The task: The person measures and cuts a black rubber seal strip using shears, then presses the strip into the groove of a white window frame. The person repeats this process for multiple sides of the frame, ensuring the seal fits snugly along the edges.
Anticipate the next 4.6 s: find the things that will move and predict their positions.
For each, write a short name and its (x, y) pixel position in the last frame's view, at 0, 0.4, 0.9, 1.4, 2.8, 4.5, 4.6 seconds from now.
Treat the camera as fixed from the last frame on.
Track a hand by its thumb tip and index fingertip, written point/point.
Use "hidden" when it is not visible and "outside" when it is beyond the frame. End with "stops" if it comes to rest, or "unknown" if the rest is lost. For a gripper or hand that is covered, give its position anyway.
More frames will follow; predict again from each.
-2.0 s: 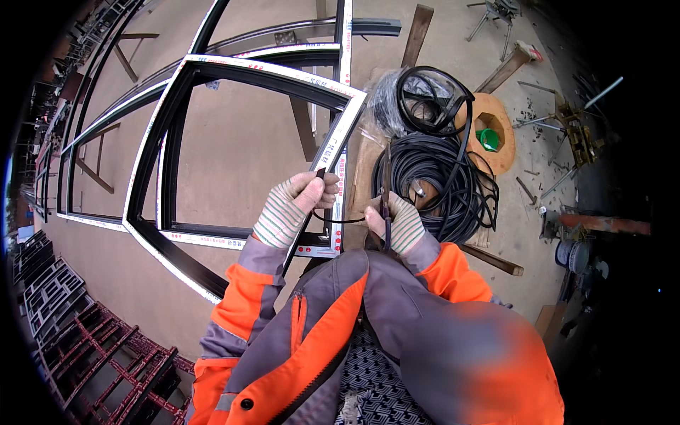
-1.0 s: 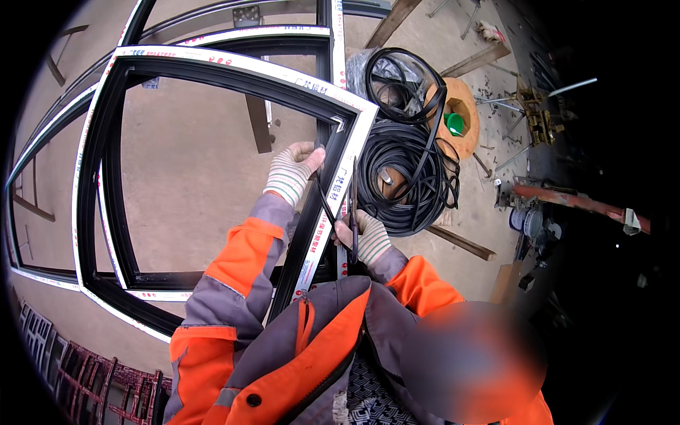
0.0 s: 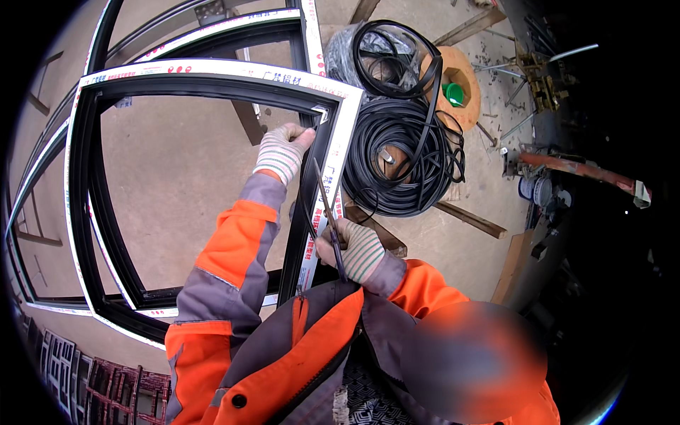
left hand: (313, 131)/(306, 138) (314, 132)/(304, 140) (314, 127)/(301, 139) (318, 121)/(304, 136) (320, 115)/(308, 127) (316, 133)/(305, 141) (317, 133)/(305, 141)
right hand: (317, 247)/(324, 243) (317, 246)/(323, 242) (318, 241)/(325, 240) (319, 234)/(325, 234) (318, 238)/(325, 236) (319, 232)/(325, 234) (319, 232)/(325, 234)

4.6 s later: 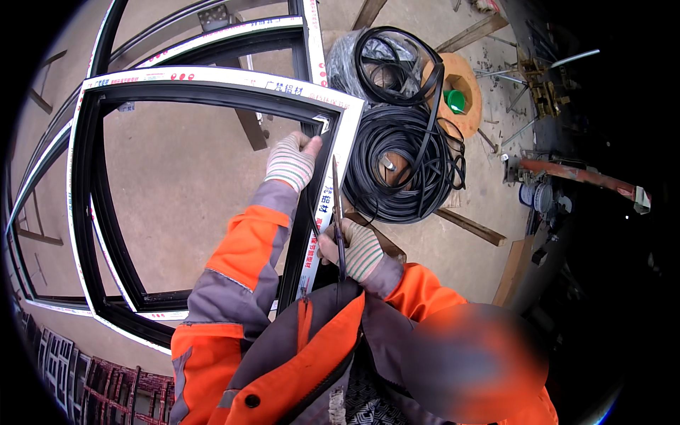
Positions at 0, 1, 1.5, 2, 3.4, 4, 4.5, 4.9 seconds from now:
metal shears with dark handles: (338, 218) (339, 236) (349, 253) (358, 260) (368, 325) (332, 350) (331, 356) (308, 357)
black rubber seal strip: (310, 210) (311, 228) (313, 239) (318, 247) (320, 280) (301, 300) (298, 299) (279, 303)
left hand: (319, 141)/(308, 148) (313, 161)/(306, 163) (315, 165)/(306, 165) (308, 178)/(299, 176) (290, 178)/(283, 179) (293, 189)/(282, 184) (287, 179)/(283, 178) (299, 184)/(295, 183)
right hand: (320, 240)/(326, 242) (321, 259)/(327, 259) (331, 273)/(335, 272) (341, 279)/(343, 274) (358, 339)/(359, 335) (323, 363)/(327, 353) (324, 366)/(329, 361) (304, 369)/(311, 362)

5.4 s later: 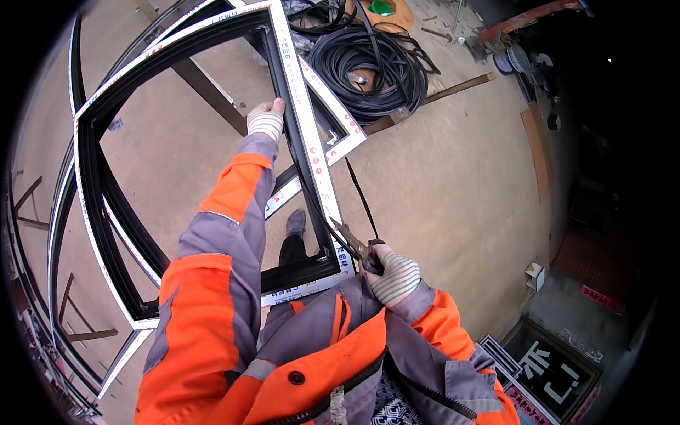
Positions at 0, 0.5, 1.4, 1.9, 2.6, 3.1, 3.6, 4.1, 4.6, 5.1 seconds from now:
metal shears with dark handles: (359, 249) (353, 249) (347, 252) (339, 251) (334, 248) (328, 239) (342, 240) (339, 243) stops
white window frame with black grooves: (202, 159) (196, 163) (197, 160) (197, 160) (195, 163) (194, 166) stops
left hand: (279, 100)/(276, 108) (282, 112)/(277, 120) (288, 128)/(285, 133) (289, 135)/(285, 140) (292, 149)/(286, 152) (292, 156)/(284, 158) (303, 165)/(293, 162) (308, 172)/(298, 166) (305, 179)/(292, 164) (305, 187)/(290, 167)
right hand: (362, 267)/(370, 251) (351, 268)/(361, 252) (346, 269)/(354, 254) (341, 270)/(350, 256) (337, 264)/(344, 253) (333, 260)/(341, 245) (339, 256)/(348, 247) stops

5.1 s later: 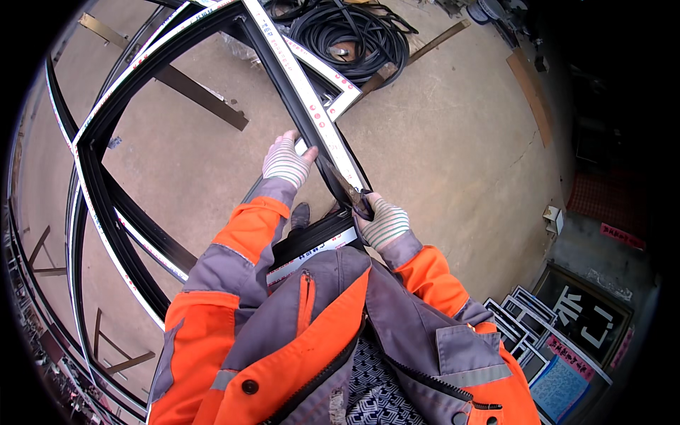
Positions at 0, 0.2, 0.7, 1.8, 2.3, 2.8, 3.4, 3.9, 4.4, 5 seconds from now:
metal shears with dark handles: (354, 195) (353, 195) (348, 200) (379, 231) (376, 243) (363, 253) (354, 251) (355, 251) (355, 251) (357, 241)
black rubber seal strip: (330, 178) (332, 181) (337, 205) (354, 225) (381, 172) (361, 227) (357, 226) (357, 224) (357, 223) (356, 218)
left hand: (313, 151)/(294, 137) (314, 163)/(292, 139) (336, 192)/(332, 201) (331, 197)/(324, 207) (328, 198)/(332, 183) (331, 208)/(335, 199) stops
right hand: (356, 213)/(364, 203) (356, 212)/(365, 203) (354, 216)/(361, 204) (384, 249)/(392, 238) (388, 254)/(396, 244) (384, 261)/(387, 251) (382, 260)/(381, 251) (381, 261)/(380, 252) (382, 261)/(378, 246) (381, 247)/(382, 236)

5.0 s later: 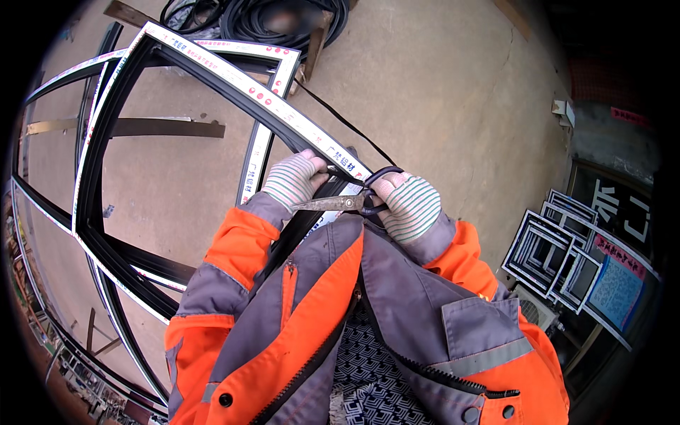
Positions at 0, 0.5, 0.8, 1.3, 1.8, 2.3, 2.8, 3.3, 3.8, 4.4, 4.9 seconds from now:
metal shears with dark handles: (353, 203) (317, 77) (337, 132) (337, 171) (332, 175) stops
black rubber seal strip: (346, 177) (301, 117) (292, 115) (293, 114) (299, 118) (301, 119) (302, 119) (302, 127) (306, 130) stops
left hand: (325, 178)/(322, 172) (299, 150)/(294, 148) (293, 134)/(293, 134) (293, 134)/(294, 134) (296, 135)/(297, 136) (299, 135)/(299, 136) (293, 142)/(293, 119) (296, 147)/(306, 115) (301, 152)/(311, 118) (301, 154)/(312, 122) (299, 155)/(310, 123)
right hand: (381, 200)/(376, 188) (330, 101)/(335, 76) (330, 154)/(341, 148) (331, 190)/(336, 197) (320, 184)/(333, 197) (324, 185)/(329, 192) (323, 186)/(331, 194) (323, 191)/(331, 198) (328, 186)/(335, 199) (330, 192)/(333, 199) (329, 193)/(339, 203)

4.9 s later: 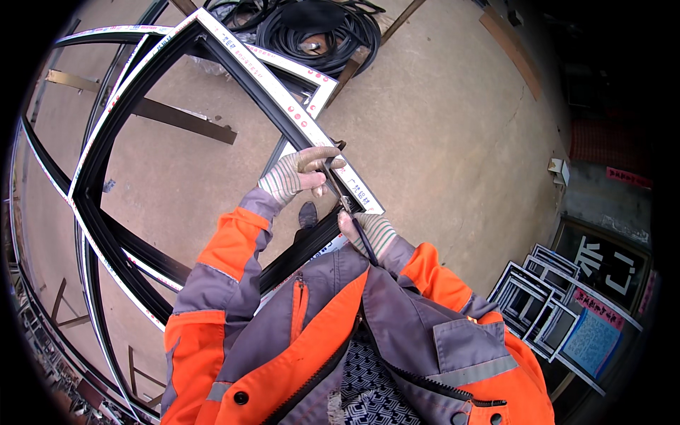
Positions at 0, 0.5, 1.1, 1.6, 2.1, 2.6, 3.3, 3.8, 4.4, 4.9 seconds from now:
metal shears with dark handles: (347, 206) (383, 197) (363, 192) (390, 175) (385, 174) (382, 172) stops
black rubber seal strip: (331, 160) (342, 158) (351, 197) (360, 192) (358, 192) (355, 194) (354, 192) stops
left hand: (322, 180)/(336, 153) (328, 179)/(338, 171) (338, 214)/(346, 214) (307, 159)/(314, 166) (303, 161)/(306, 164) (308, 168)/(310, 174) (321, 178)/(324, 185) (325, 182)/(327, 192) (332, 192)/(330, 198) (339, 198)/(331, 202)
right hand: (340, 220)/(346, 232) (366, 204)/(367, 212) (353, 210)/(359, 201) (372, 190)/(378, 187) (369, 189)/(375, 187) stops

